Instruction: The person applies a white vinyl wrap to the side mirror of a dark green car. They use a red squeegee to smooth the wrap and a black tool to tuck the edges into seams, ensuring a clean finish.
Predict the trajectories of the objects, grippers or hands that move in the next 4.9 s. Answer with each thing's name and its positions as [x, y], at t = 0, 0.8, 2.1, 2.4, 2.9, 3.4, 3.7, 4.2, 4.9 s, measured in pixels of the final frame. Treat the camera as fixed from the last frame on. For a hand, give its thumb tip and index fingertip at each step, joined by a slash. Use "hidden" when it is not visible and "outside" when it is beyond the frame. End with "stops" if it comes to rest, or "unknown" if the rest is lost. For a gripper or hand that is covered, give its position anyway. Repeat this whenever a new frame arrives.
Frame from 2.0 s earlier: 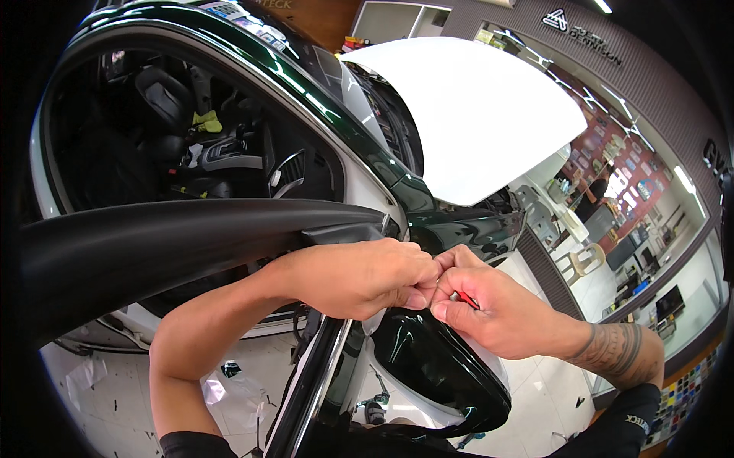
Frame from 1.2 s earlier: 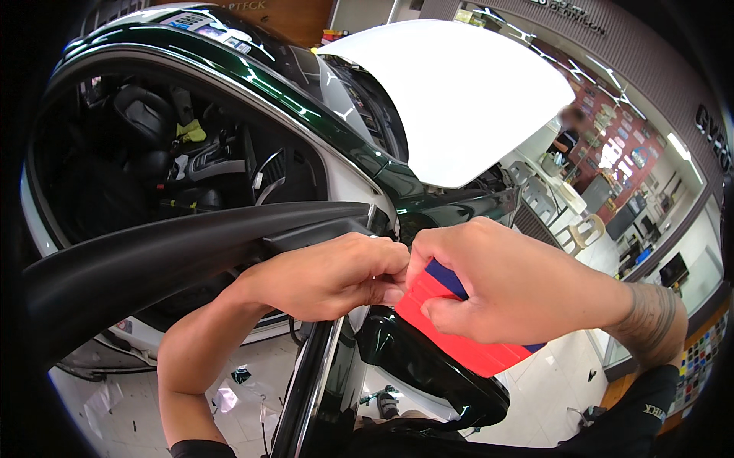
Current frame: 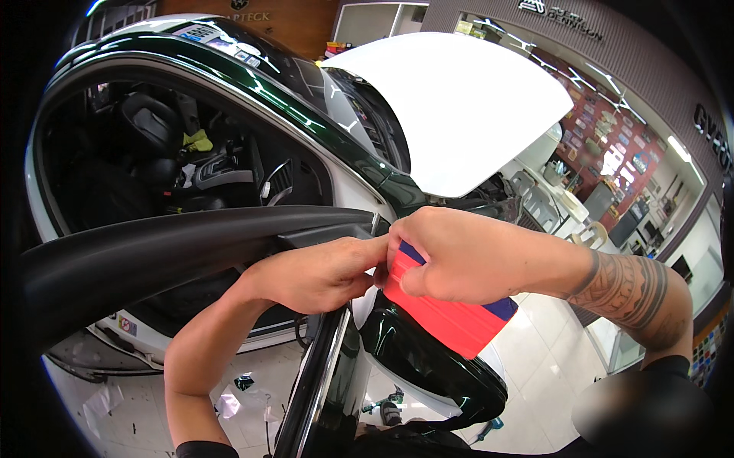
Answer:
red squeegee with blue edge: [450, 309] [441, 289] [526, 394] [503, 381] [511, 406] [479, 419] [471, 416] [498, 410] hidden
left hand: [368, 280]/[409, 266] [359, 285]/[398, 208] [395, 310]/[435, 291] [429, 342]/[458, 323] [516, 373]/[525, 345] [492, 420]/[485, 399] [466, 433]/[469, 419] [484, 402]/[483, 397] [485, 400]/[481, 390]
right hand: [411, 285]/[411, 272] [394, 272]/[401, 256] [504, 368]/[506, 360] [516, 384]/[515, 377] [507, 411]/[512, 399] [472, 423]/[484, 414] [464, 418]/[475, 410] [494, 398]/[486, 391] [470, 394]/[474, 389]

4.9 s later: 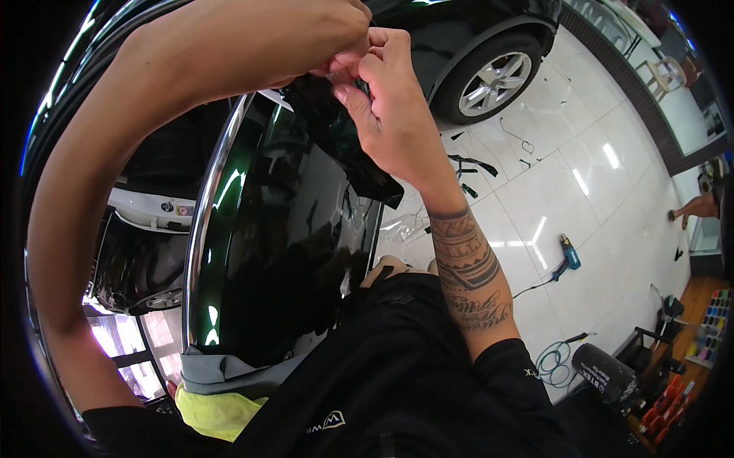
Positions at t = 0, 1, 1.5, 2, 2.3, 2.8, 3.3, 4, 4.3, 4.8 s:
red squeegee with blue edge: hidden hidden [400, 148] [366, 146] [361, 133] [332, 98] [345, 138] [386, 106] [354, 100] [351, 88]
left hand: [306, 67]/[309, 58] [287, 57]/[309, 49] [299, 48]/[311, 39] [325, 73]/[319, 62] outside [221, 4]/outside [203, 15]/[219, 4] [298, 56]/[298, 49] [301, 56]/[309, 44] [302, 66]/[311, 51]
right hand: [340, 86]/[342, 77] [321, 89]/[320, 77] [378, 109]/[383, 72] [360, 161]/[366, 150] [348, 136]/[354, 126] [326, 108]/[326, 92] [340, 142]/[342, 126] [362, 108]/[361, 78] [326, 95]/[336, 81] [325, 96]/[327, 76]

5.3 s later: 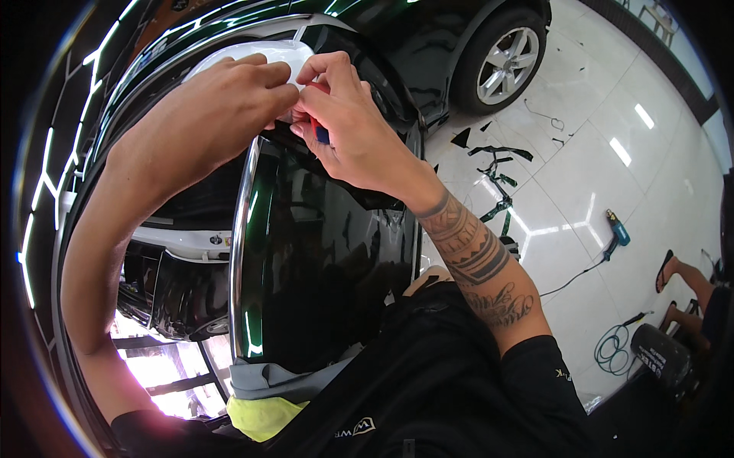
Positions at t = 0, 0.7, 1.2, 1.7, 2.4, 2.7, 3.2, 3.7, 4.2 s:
red squeegee with blue edge: [319, 120] [347, 157] [340, 171] [332, 154] [316, 163] [283, 134] [224, 100] [193, 75] [188, 79]
left hand: [260, 118]/[275, 108] [271, 103]/[267, 103] [269, 101]/[271, 94] [265, 100]/[264, 99] [269, 87]/[303, 82] [274, 94]/[308, 86] [145, 32]/outside [93, 118]/[102, 96] [113, 176]/[112, 152]
right hand: [299, 131]/[303, 120] [332, 156]/[328, 102] [327, 181]/[333, 148] [329, 155]/[322, 139] [319, 166]/[312, 146] [285, 139]/[276, 123] [217, 110]/[223, 99] [191, 86]/[210, 70] [169, 80]/[186, 63]

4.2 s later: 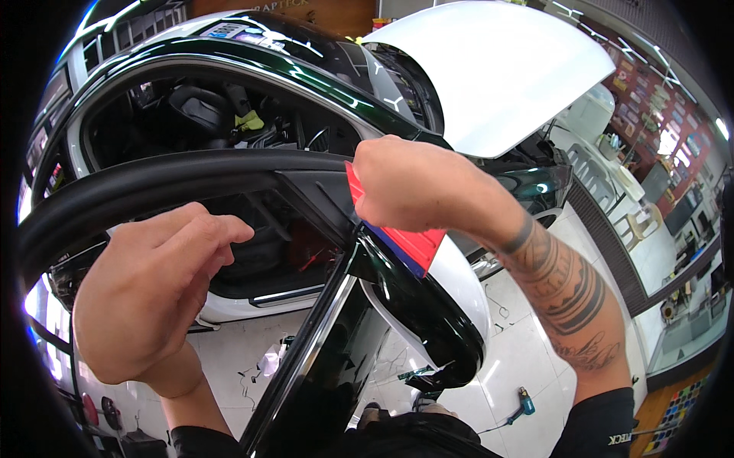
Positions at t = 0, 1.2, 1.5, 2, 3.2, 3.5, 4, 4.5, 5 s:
red squeegee with blue edge: [401, 235] [467, 454] hidden hidden hidden hidden hidden hidden hidden
slim metal utility knife: hidden hidden hidden [662, 344] [427, 182] [420, 207] [409, 217] [399, 226] [413, 238]
left hand: [204, 260]/[239, 232] [481, 455]/[440, 426] outside [400, 456]/outside [368, 242]/[374, 229] [372, 246]/[379, 231] [358, 251]/[370, 228] stops
right hand: [375, 204]/[397, 199] outside/[505, 453] [595, 456]/outside [660, 286]/[660, 266] [479, 184]/[461, 174] [472, 213]/[448, 197] [465, 232]/[453, 213] [443, 249]/[442, 241] [457, 273]/[457, 254]

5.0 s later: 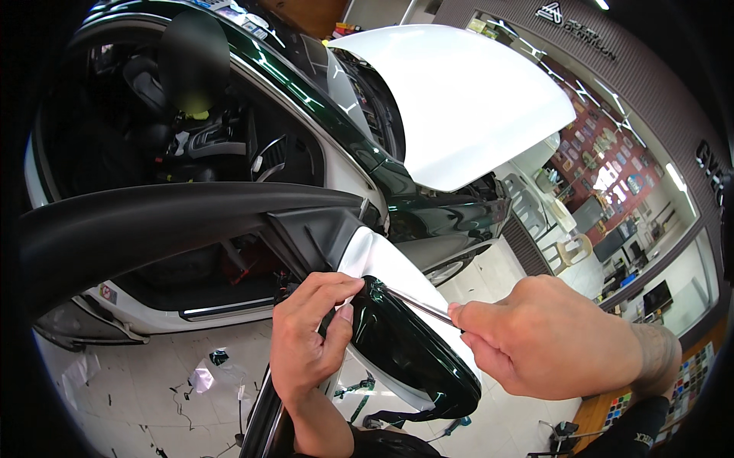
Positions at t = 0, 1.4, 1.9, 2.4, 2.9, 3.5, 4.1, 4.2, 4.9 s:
slim metal utility knife: [422, 306] [438, 338] [448, 353] [463, 374] [476, 388] [484, 405] [465, 411] [459, 412] [435, 415]
left hand: [344, 311]/[357, 286] [336, 315]/[351, 289] [333, 317]/[348, 286] [330, 314]/[346, 284] [324, 310]/[342, 283] [319, 305]/[335, 276] [318, 305]/[328, 269] [320, 304]/[328, 266] [308, 293]/[320, 255]
right hand: [474, 345]/[468, 324] [466, 376]/[472, 361] [473, 394]/[477, 380] [484, 403]/[499, 400] [493, 420]/[499, 413] [498, 431]/[508, 428] [470, 431]/[468, 422] [465, 431]/[463, 423] [434, 426]/[434, 423]

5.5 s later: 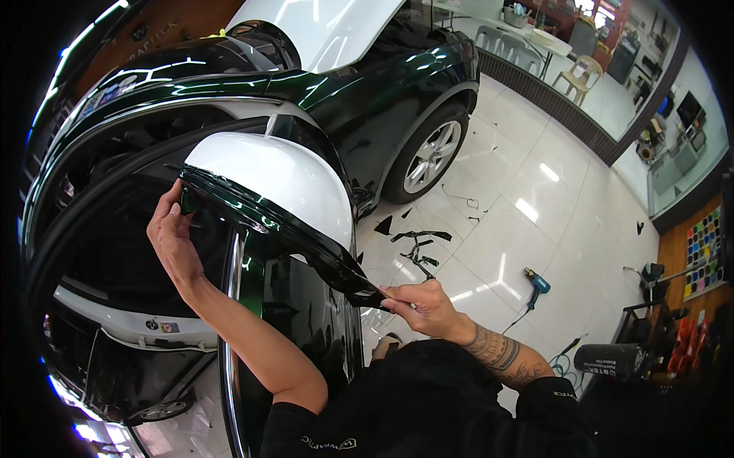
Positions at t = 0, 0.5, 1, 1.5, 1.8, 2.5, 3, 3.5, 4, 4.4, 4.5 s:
slim metal utility knife: [376, 291] [370, 287] [372, 288] [433, 267] [382, 229] [415, 140] outside [293, 10] hidden hidden hidden
strip of dark green vinyl: [310, 240] [310, 240] [310, 240] [310, 240] [310, 240] [380, 210] [239, 77] [243, 96] hidden hidden hidden
left hand: [173, 206]/[180, 178] [171, 204]/[179, 178] [172, 206]/[178, 178] [217, 265]/[199, 244] [333, 291]/[274, 278] [320, 284]/[276, 287] [261, 290]/[225, 284] [180, 183]/[177, 180] [176, 190]/[176, 189] [180, 193]/[176, 200] [199, 191]/[192, 192]
right hand: [382, 304]/[387, 301] [379, 305]/[384, 302] [381, 300]/[389, 300] [438, 281]/[437, 278] [373, 253]/[373, 249] [399, 197]/[413, 205] outside/[274, 2] [282, 26]/[290, 30] [393, 47]/[393, 50] [449, 163]/[448, 161] [450, 165]/[442, 161]

